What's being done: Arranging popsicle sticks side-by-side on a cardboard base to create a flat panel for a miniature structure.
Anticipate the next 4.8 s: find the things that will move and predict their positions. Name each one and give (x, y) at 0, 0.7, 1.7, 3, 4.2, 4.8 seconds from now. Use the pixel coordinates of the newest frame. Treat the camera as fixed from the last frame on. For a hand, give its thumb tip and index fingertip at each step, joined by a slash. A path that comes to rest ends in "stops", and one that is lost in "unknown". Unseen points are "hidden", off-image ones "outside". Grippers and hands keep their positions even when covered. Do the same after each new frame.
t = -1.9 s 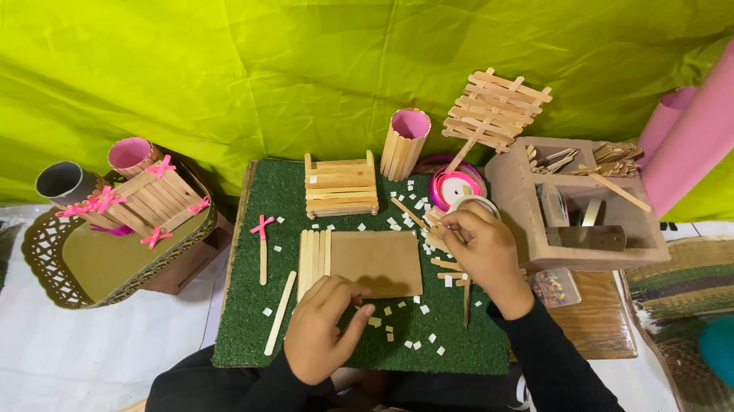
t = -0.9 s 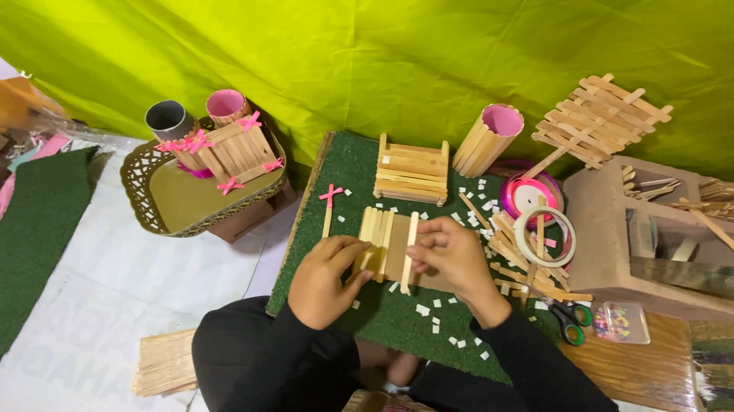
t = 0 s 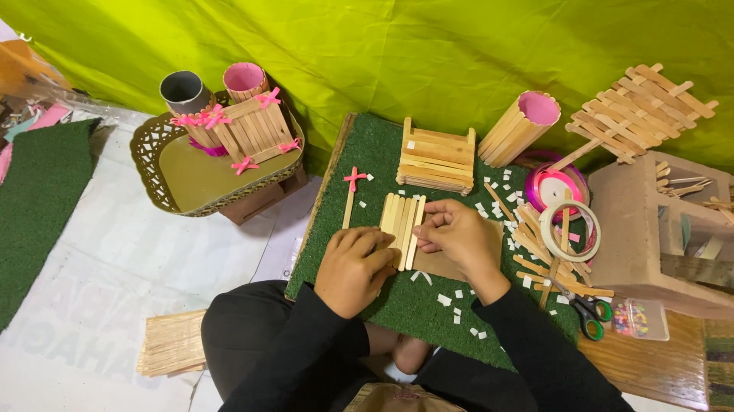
left hand: (394, 268)/(395, 253) (394, 265)/(394, 255) (394, 266)/(394, 254) (397, 269)/(398, 254) (399, 263)/(400, 257) (414, 282)/(411, 252)
right hand: (418, 233)/(427, 210) (414, 235)/(424, 213) (413, 233)/(423, 213) (419, 236)/(411, 223) (417, 237)/(404, 234) (415, 227)/(396, 213)

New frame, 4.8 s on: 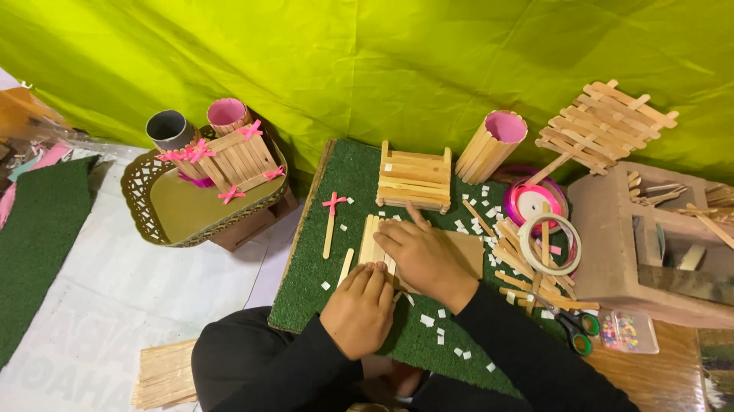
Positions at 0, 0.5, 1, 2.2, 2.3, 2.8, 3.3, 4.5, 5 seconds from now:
pale popsicle stick: hidden hidden (505, 233) (407, 257) (405, 256) (401, 254) stops
left hand: (394, 303)/(391, 273) (403, 303)/(393, 275) (407, 302)/(391, 273) (396, 296)/(392, 273) (396, 295)/(391, 272) (392, 290)/(390, 272) stops
right hand: (394, 247)/(375, 234) (449, 235)/(426, 223) (510, 251)/(517, 267) (413, 235)/(418, 219) (410, 235)/(413, 220) (404, 232)/(408, 218) (403, 232)/(404, 221) (406, 241)/(415, 246) (493, 249)/(496, 251)

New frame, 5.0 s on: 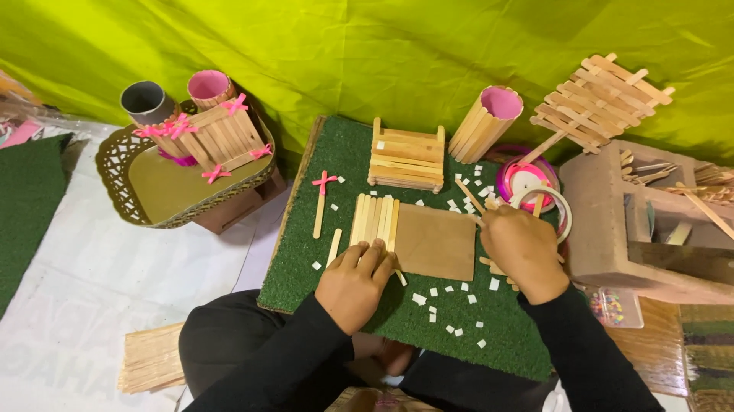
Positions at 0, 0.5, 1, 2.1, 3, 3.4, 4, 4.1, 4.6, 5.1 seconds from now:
wooden popsicle stick: hidden (469, 194) (419, 364) (400, 234) stops
right hand: (487, 231)/(490, 233) (484, 206)/(486, 207) (428, 359)/(437, 363) (405, 221)/(406, 198) (403, 223)/(408, 200) (400, 224)/(401, 218) (403, 248)/(405, 238) (399, 250)/(403, 248) (486, 221)/(475, 211) (504, 267)/(506, 273)

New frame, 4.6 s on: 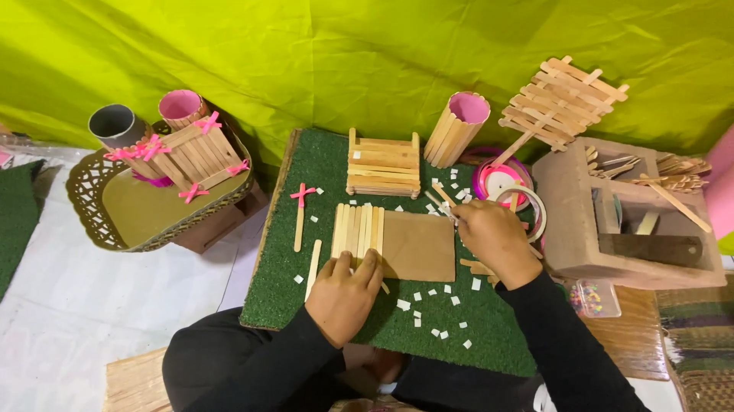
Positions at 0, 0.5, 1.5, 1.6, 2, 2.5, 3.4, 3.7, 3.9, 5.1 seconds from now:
wooden popsicle stick: hidden (486, 264) (387, 241) (387, 240) (386, 241) (384, 242) (384, 236) stops
tan popsicle stick: hidden hidden hidden hidden hidden hidden (497, 277) (497, 277) (497, 277) (476, 287)
left hand: (369, 279)/(377, 259) (365, 278)/(377, 257) (368, 277)/(375, 261) (368, 278)/(375, 262) (368, 277)/(375, 261) (370, 276)/(379, 259) (374, 276)/(378, 267) (378, 278)/(383, 263) (379, 275)/(384, 262) (384, 265)/(383, 258)
right hand: (464, 221)/(453, 212) (484, 265)/(487, 270) (392, 223)/(394, 207) (392, 224)/(393, 207) (388, 222)/(390, 209) (387, 222)/(389, 209) (389, 248)/(383, 240) (416, 238)/(402, 232) (475, 243)/(469, 240) (481, 288)/(477, 282)

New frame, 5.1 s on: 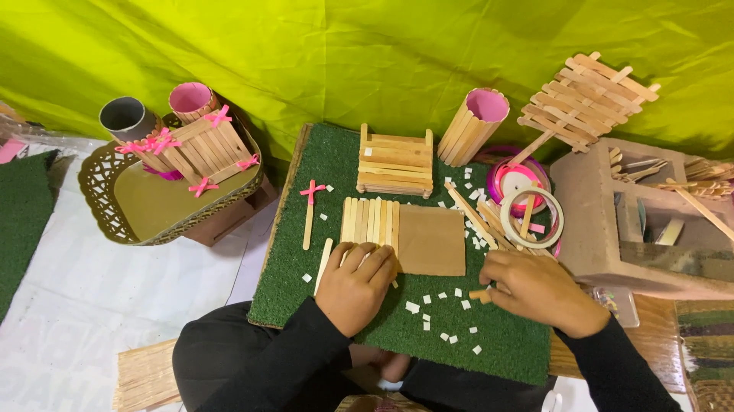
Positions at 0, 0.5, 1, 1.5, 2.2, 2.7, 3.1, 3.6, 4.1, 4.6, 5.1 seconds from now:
wooden popsicle stick: hidden (486, 274) (502, 242) (403, 243) (401, 238) stops
right hand: (493, 292)/(489, 286) (495, 277)/(472, 266) (507, 217)/(505, 211) (411, 217)/(410, 204) (409, 213)/(405, 203) (410, 214)/(404, 204) (410, 219)/(404, 205) (397, 241)/(396, 242) (487, 215)/(497, 222) (485, 214)/(491, 218) (486, 190)/(492, 182)

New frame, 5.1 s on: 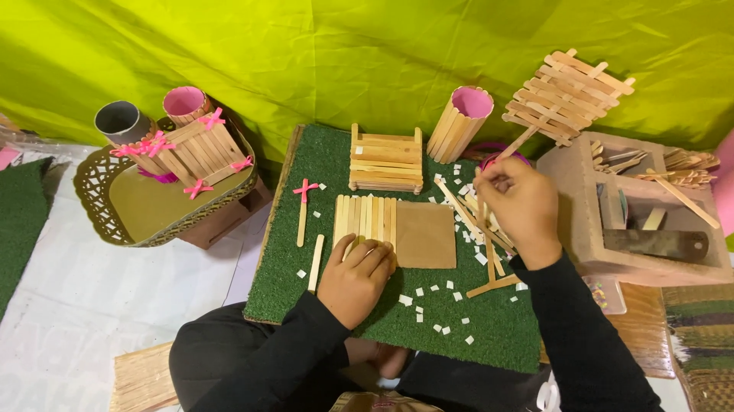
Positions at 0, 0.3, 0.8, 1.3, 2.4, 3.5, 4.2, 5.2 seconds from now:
wooden popsicle stick: (481, 206) (405, 233) (401, 235) stops
pale popsicle stick: hidden hidden hidden hidden hidden (437, 222) (407, 238) (405, 238)
right hand: (475, 184)/(481, 177) (410, 210)/(414, 194) (404, 213)/(404, 203) (403, 213)/(404, 201) (409, 231)/(411, 231) (443, 189)/(456, 170) (414, 229)/(410, 219) (413, 273)/(411, 266)

